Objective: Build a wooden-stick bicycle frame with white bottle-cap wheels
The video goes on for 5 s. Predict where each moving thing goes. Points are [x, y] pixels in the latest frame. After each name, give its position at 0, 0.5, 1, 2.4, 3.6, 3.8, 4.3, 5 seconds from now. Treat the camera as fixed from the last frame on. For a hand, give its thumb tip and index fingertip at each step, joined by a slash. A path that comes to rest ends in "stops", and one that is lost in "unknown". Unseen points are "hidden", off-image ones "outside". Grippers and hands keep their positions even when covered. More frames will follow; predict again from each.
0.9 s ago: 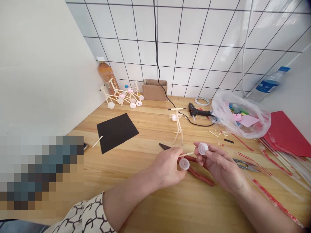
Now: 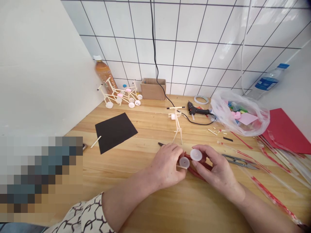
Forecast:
white bottle cap: [184, 162] [187, 160] [177, 154] [171, 141] [176, 144] [172, 143] [172, 142] [171, 145]
white bottle cap: [196, 155] [198, 153] [197, 155] hidden [179, 175] stops
short wooden stick: [180, 167] [177, 168] [175, 168] [175, 168] [187, 140] [184, 142] [181, 145] [181, 149]
left hand: [181, 166]/[182, 163] [187, 164]/[186, 161] [179, 163]/[178, 155] [175, 149]/[170, 139] [180, 148]/[180, 139] [177, 149]/[175, 140] [173, 142]/[182, 135] [175, 148]/[177, 141]
right hand: [194, 162]/[192, 153] [195, 159]/[194, 150] [194, 162]/[193, 153] [175, 164]/[172, 166] [185, 139]/[185, 150] [185, 142]/[183, 149] [189, 150]/[183, 153] [191, 154]/[186, 157]

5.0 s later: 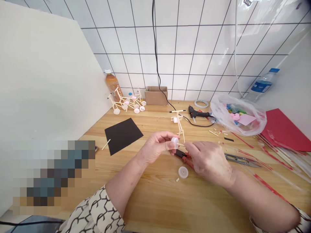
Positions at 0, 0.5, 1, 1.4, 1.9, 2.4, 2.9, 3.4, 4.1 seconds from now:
white bottle cap: [174, 142] [176, 146] [175, 147] [175, 147] [176, 147] [174, 156] hidden hidden [173, 164]
white bottle cap: [183, 172] [183, 172] [183, 172] [183, 172] [183, 172] [183, 172] [183, 172] [183, 172] [179, 152]
short wooden stick: [183, 146] [182, 150] [181, 150] [181, 150] [182, 151] [188, 144] [182, 151] [188, 147] [187, 154]
left hand: [178, 144]/[180, 139] [180, 154]/[181, 144] [180, 156]/[180, 147] [180, 157]/[180, 146] [180, 154]/[178, 145] [176, 164]/[180, 154] [169, 161]/[174, 160] [187, 185]/[182, 171] [183, 161]/[185, 148]
right hand: [193, 151]/[189, 154] [187, 152]/[189, 161] [186, 153]/[188, 162] [183, 152]/[187, 163] [186, 151]/[191, 161] [190, 145]/[194, 156] [185, 151]/[188, 163] [191, 149]/[191, 159] [190, 158]/[188, 166]

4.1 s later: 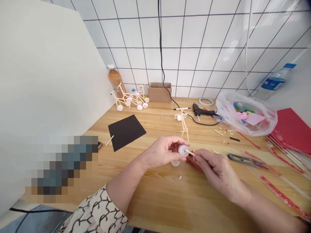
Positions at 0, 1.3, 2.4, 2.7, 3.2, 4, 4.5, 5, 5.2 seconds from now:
white bottle cap: [183, 151] [189, 151] [192, 153] [188, 151] [194, 162] [197, 156] [195, 156] [199, 163] [202, 162]
short wooden stick: [192, 154] [194, 155] [194, 156] [192, 154] [187, 160] [200, 158] [200, 159] [203, 162] [205, 162]
left hand: [187, 161]/[190, 148] [193, 157]/[194, 150] [195, 162]/[194, 149] [191, 160]/[191, 149] [199, 176]/[197, 160] [196, 161]/[201, 153] [191, 158]/[195, 162] [201, 163]/[197, 172] [202, 161]/[197, 170]
right hand: [195, 158]/[193, 166] [203, 160]/[199, 167] [196, 156]/[197, 169] [203, 158]/[200, 166] [198, 166]/[197, 176] [193, 159]/[190, 153] [192, 161]/[189, 155] [198, 169]/[193, 160] [200, 168]/[195, 160]

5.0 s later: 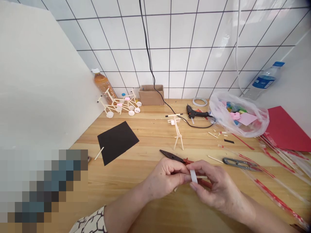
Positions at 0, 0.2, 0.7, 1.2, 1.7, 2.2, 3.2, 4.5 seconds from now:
white bottle cap: [193, 177] [196, 177] [192, 172] [191, 170] [194, 176] [190, 173] [194, 176] [191, 175]
left hand: [195, 178]/[192, 187] [196, 177]/[191, 185] [189, 175]/[191, 181] [191, 172]/[194, 179] [197, 173]/[197, 183] [189, 172]/[190, 181] [201, 177]/[207, 185] [192, 175]/[202, 180]
right hand: [193, 183]/[186, 173] [195, 182]/[189, 174] [192, 179]/[186, 171] [189, 176]/[187, 170] [191, 182]/[188, 177] [188, 182]/[187, 176] [193, 185]/[191, 179] [190, 184]/[190, 179]

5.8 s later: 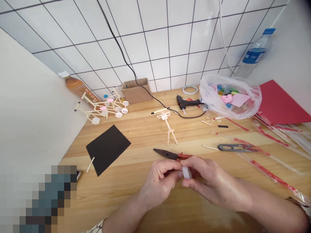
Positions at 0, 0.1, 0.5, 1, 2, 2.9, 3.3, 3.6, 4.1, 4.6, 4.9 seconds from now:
white bottle cap: hidden hidden hidden hidden hidden [163, 165] [164, 156] [170, 161] [171, 162] [172, 162] [174, 166]
white bottle cap: [186, 173] [186, 172] [187, 164] [186, 164] hidden hidden hidden hidden hidden hidden hidden
short wooden stick: hidden hidden [174, 166] [174, 166] hidden [175, 167] [179, 161] [178, 162] [179, 164] [180, 165] [183, 169]
left hand: [189, 172]/[196, 175] [190, 172]/[195, 175] [181, 165]/[184, 168] [180, 165]/[184, 168] [178, 162]/[181, 166] [167, 169]/[165, 167] [165, 153]/[172, 153] [171, 159]/[176, 160] [174, 163]/[175, 161] [180, 170]/[173, 160] [184, 179]/[176, 163]
right hand: [185, 181]/[183, 173] [185, 180]/[182, 173] [185, 172]/[181, 162] [184, 171]/[182, 161] [184, 169]/[178, 162] [186, 166]/[178, 166] [189, 164]/[182, 165] [189, 164]/[183, 170] [191, 166]/[185, 173] [192, 170]/[182, 172] [188, 169]/[184, 180]

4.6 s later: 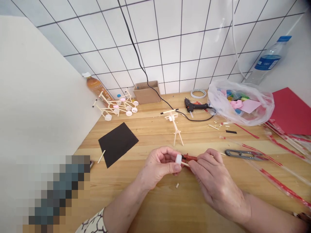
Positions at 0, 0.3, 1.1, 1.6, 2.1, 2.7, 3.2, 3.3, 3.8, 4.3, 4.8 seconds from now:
white bottle cap: [178, 160] [180, 164] [180, 166] [177, 166] [183, 166] [181, 166] [177, 165] [177, 164] [178, 168] stops
short wooden stick: [186, 164] [188, 168] [191, 170] [186, 169] [181, 168] hidden hidden hidden hidden hidden [192, 162]
left hand: [186, 167]/[179, 159] [189, 176]/[182, 161] [190, 174]/[183, 166] [188, 174]/[177, 173] [194, 178]/[187, 167] [189, 168]/[188, 172] [188, 170]/[184, 168] [187, 168]/[184, 168] [191, 175]/[185, 169] [189, 170]/[184, 169] [190, 175]/[182, 171]
right hand: [198, 170]/[187, 171] [194, 168]/[190, 178] [194, 173]/[186, 173] [194, 176]/[186, 167] [189, 175]/[176, 171] [197, 173]/[187, 175] [187, 172]/[180, 177] [190, 171]/[183, 176] [190, 176]/[183, 181] [197, 173]/[188, 174] [196, 173]/[187, 175]

